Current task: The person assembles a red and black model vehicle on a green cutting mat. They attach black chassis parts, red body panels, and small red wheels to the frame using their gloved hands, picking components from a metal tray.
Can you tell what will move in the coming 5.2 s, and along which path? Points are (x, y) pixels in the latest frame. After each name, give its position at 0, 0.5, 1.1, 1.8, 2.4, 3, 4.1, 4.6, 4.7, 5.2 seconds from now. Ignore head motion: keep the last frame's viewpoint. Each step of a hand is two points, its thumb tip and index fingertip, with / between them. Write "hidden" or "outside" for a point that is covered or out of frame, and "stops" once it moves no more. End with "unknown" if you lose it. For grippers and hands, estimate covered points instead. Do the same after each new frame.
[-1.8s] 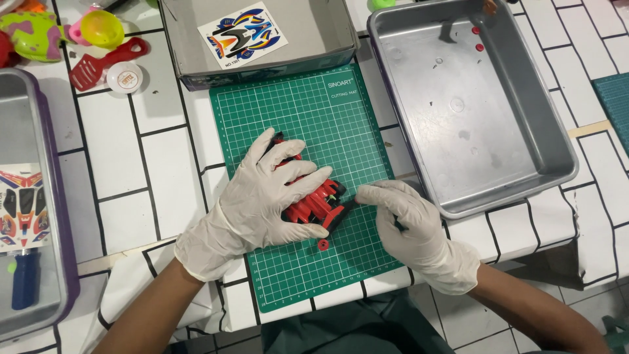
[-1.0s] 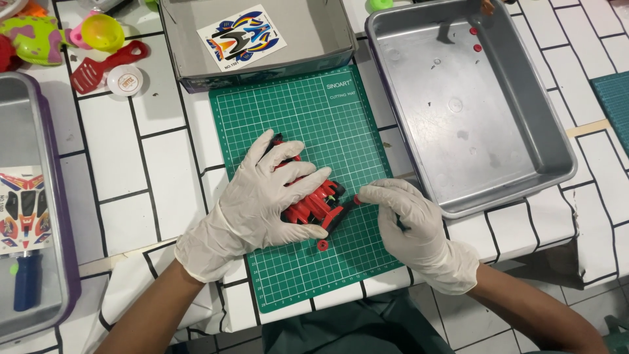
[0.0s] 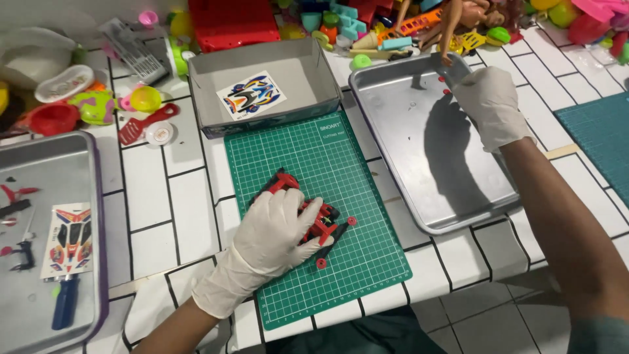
small red roller wheel: (352, 221) (350, 219) (317, 260) (312, 263) hidden hidden hidden hidden hidden hidden
small red roller wheel: (446, 91) hidden hidden (412, 119) (344, 208) (341, 215) (334, 257) (332, 256) (334, 258) (330, 263)
small red roller wheel: (441, 79) (441, 79) (441, 79) (441, 79) (441, 79) (441, 79) hidden hidden hidden (354, 206)
left hand: (333, 236)/(315, 199) (331, 226)/(313, 199) (295, 241)/(309, 221) (330, 231)/(285, 179) (284, 232)/(297, 182) (283, 235)/(295, 182) (278, 239)/(321, 200) (277, 241)/(321, 200) (276, 238)/(322, 203) (278, 240)/(323, 207)
right hand: (456, 84)/(453, 89) (441, 87)/(464, 84) (459, 77)/(449, 81) (410, 124)/(412, 108) (354, 213)/(343, 201) (344, 221)/(340, 209) (443, 77)/(445, 82) (473, 74)/(471, 94) (468, 88)/(451, 93) (356, 214)/(350, 197)

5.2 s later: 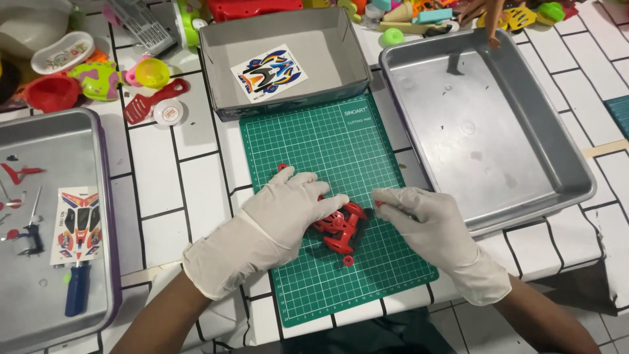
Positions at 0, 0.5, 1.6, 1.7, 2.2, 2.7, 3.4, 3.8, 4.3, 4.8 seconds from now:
small red roller wheel: (348, 261) (348, 260) (348, 261) (348, 262) (347, 262) (344, 250) (348, 251) (357, 249) (357, 251) hidden
small red roller wheel: (378, 204) (371, 210) (370, 212) (369, 211) (369, 210) (361, 199) stops
left hand: (293, 234)/(343, 201) (290, 244)/(343, 201) (295, 232)/(344, 202) (294, 234)/(345, 202) (290, 236)/(341, 200) (286, 225)/(335, 189) (293, 234)/(340, 189) (301, 235)/(336, 188) stops
right hand: (381, 213)/(375, 193) (371, 216)/(366, 204) (373, 222)/(363, 204) (376, 216)/(365, 201) (377, 217)/(372, 195) (449, 130)/(441, 130) (412, 174)/(412, 169) (368, 246)/(370, 244) (361, 253)/(360, 249) (356, 249)/(352, 248)

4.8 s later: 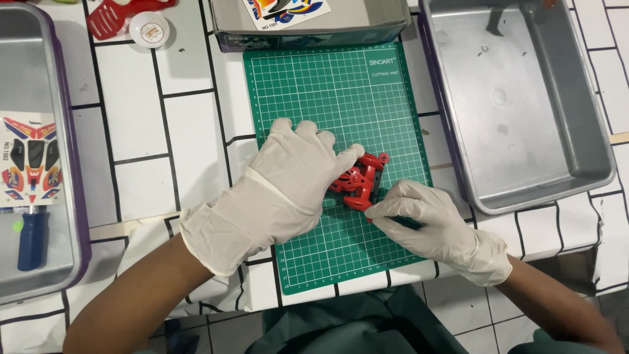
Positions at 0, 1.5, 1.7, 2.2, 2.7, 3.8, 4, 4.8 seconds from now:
red and black model car: (334, 174) (334, 175) (334, 174) (333, 175) (333, 172) (333, 184) (335, 187) (335, 192)
small red roller wheel: (384, 157) (383, 158) (382, 157) (382, 158) (382, 157) (386, 182) (389, 186) (387, 193)
left hand: (311, 196)/(353, 148) (310, 199)/(353, 149) (310, 199)/(355, 148) (308, 195)/(354, 149) (307, 192)/(351, 149) (292, 210)/(359, 169) (294, 212)/(363, 173) (296, 223)/(363, 177)
right hand: (372, 215)/(371, 213) (372, 214)/(369, 211) (372, 215)/(367, 209) (376, 213)/(366, 215) (378, 220)/(368, 214) (486, 52)/(489, 34) (507, 41)/(484, 35) (397, 190)/(397, 158)

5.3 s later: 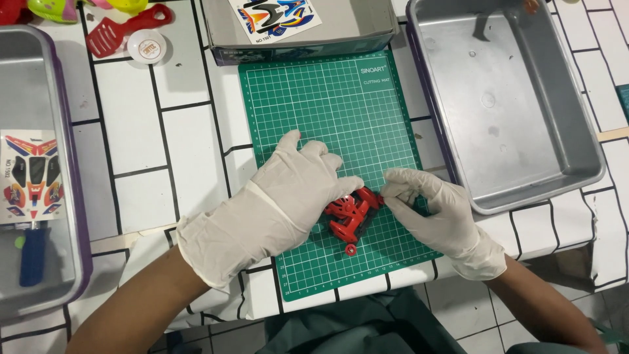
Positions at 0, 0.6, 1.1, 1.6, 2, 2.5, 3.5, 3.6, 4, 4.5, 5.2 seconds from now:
red and black model car: (331, 200) (332, 199) (331, 200) (332, 199) (332, 199) (332, 199) (332, 199) (332, 199) (336, 198) (342, 200) (355, 218)
small red roller wheel: (351, 250) (351, 249) (350, 249) (351, 249) (351, 249) (351, 250) (351, 250) (351, 250) (354, 250) (342, 262) (346, 279)
small red roller wheel: (380, 200) (380, 199) (380, 200) (379, 199) (382, 199) (379, 199) (382, 200) (383, 200) (384, 200) (395, 231) (403, 253)
left hand: (294, 228)/(356, 183) (296, 223)/(354, 184) (296, 223)/(358, 182) (296, 227)/(357, 183) (298, 225)/(358, 183) (298, 225)/(357, 183) (296, 227)/(357, 184) (297, 224)/(358, 184) (297, 239)/(356, 181) (362, 201)/(365, 200) (373, 210)/(321, 176)
right hand: (391, 196)/(390, 171) (389, 199)/(388, 181) (388, 199)/(384, 183) (387, 199)/(381, 184) (395, 200)/(386, 179) (388, 199)/(379, 188) (390, 199)/(377, 188) (391, 198)/(379, 187) (416, 201)/(408, 169) (528, 53)/(518, 46) (526, 52)/(521, 41)

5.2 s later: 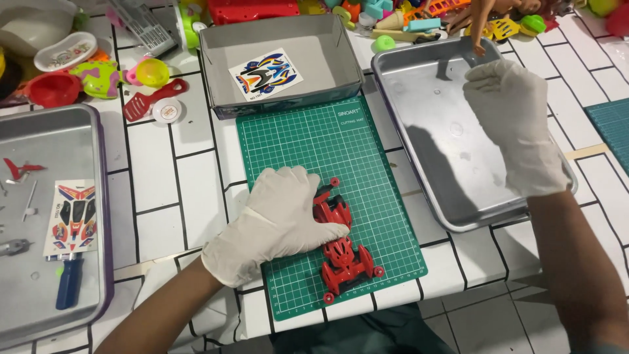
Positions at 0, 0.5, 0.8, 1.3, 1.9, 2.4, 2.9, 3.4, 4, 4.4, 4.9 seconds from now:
red and black model car: (335, 241) (334, 263) (331, 259) stops
small red roller wheel: (329, 297) (311, 321) (308, 314) stops
small red roller wheel: (379, 271) (368, 309) (365, 301) stops
left hand: (350, 233)/(305, 205) (348, 268)/(329, 221) (342, 262)/(327, 217) (338, 260)/(326, 214) (339, 262)/(325, 215) (338, 262)/(324, 218) (339, 261)/(323, 219) (339, 262)/(325, 216) (338, 258)/(323, 217) (337, 262)/(322, 217) (340, 263)/(324, 211)
right hand: (473, 91)/(468, 82) (351, 194)/(353, 180) (349, 193)/(349, 180) (344, 203)/(343, 189) (343, 204)/(342, 191) (346, 205)/(342, 193) (342, 206)/(341, 192) (350, 202)/(337, 191) (349, 198)/(336, 191) (351, 200)/(336, 190) (351, 203)/(340, 191)

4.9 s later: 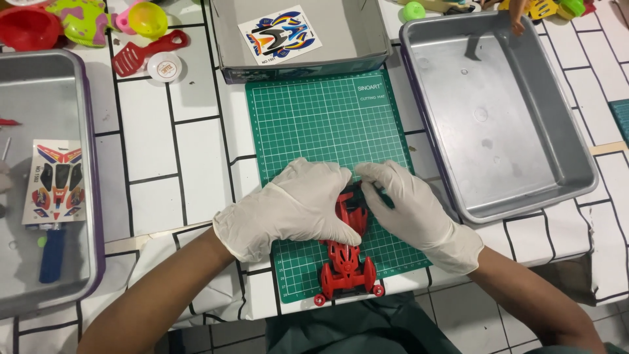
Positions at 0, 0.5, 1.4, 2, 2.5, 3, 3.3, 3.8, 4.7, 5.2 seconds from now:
red and black model car: (344, 242) (345, 241) (325, 212) (319, 225) (324, 226) (328, 229) stops
small red roller wheel: hidden hidden (355, 165) (373, 201) (376, 203) stops
small red roller wheel: (319, 299) (319, 296) (285, 264) hidden hidden hidden hidden hidden hidden hidden
small red roller wheel: (378, 290) (380, 288) hidden hidden (275, 177) stops
left hand: (358, 250)/(339, 194) (379, 228)/(321, 208) (331, 235)/(317, 185) (306, 240)/(332, 192) (326, 261)/(326, 211) (328, 263)/(329, 207) (327, 265)/(324, 211) (328, 268)/(322, 212) (328, 266)/(323, 213) (330, 266)/(327, 208)
right hand: (369, 187)/(359, 174) (511, 64)/(495, 49) (493, 60)/(477, 47) (503, 49)/(487, 43) (508, 51)/(487, 42) (390, 202)/(380, 180) (383, 204)/(373, 184) (389, 202)/(375, 187) (382, 208)/(370, 185) (384, 207)/(372, 184)

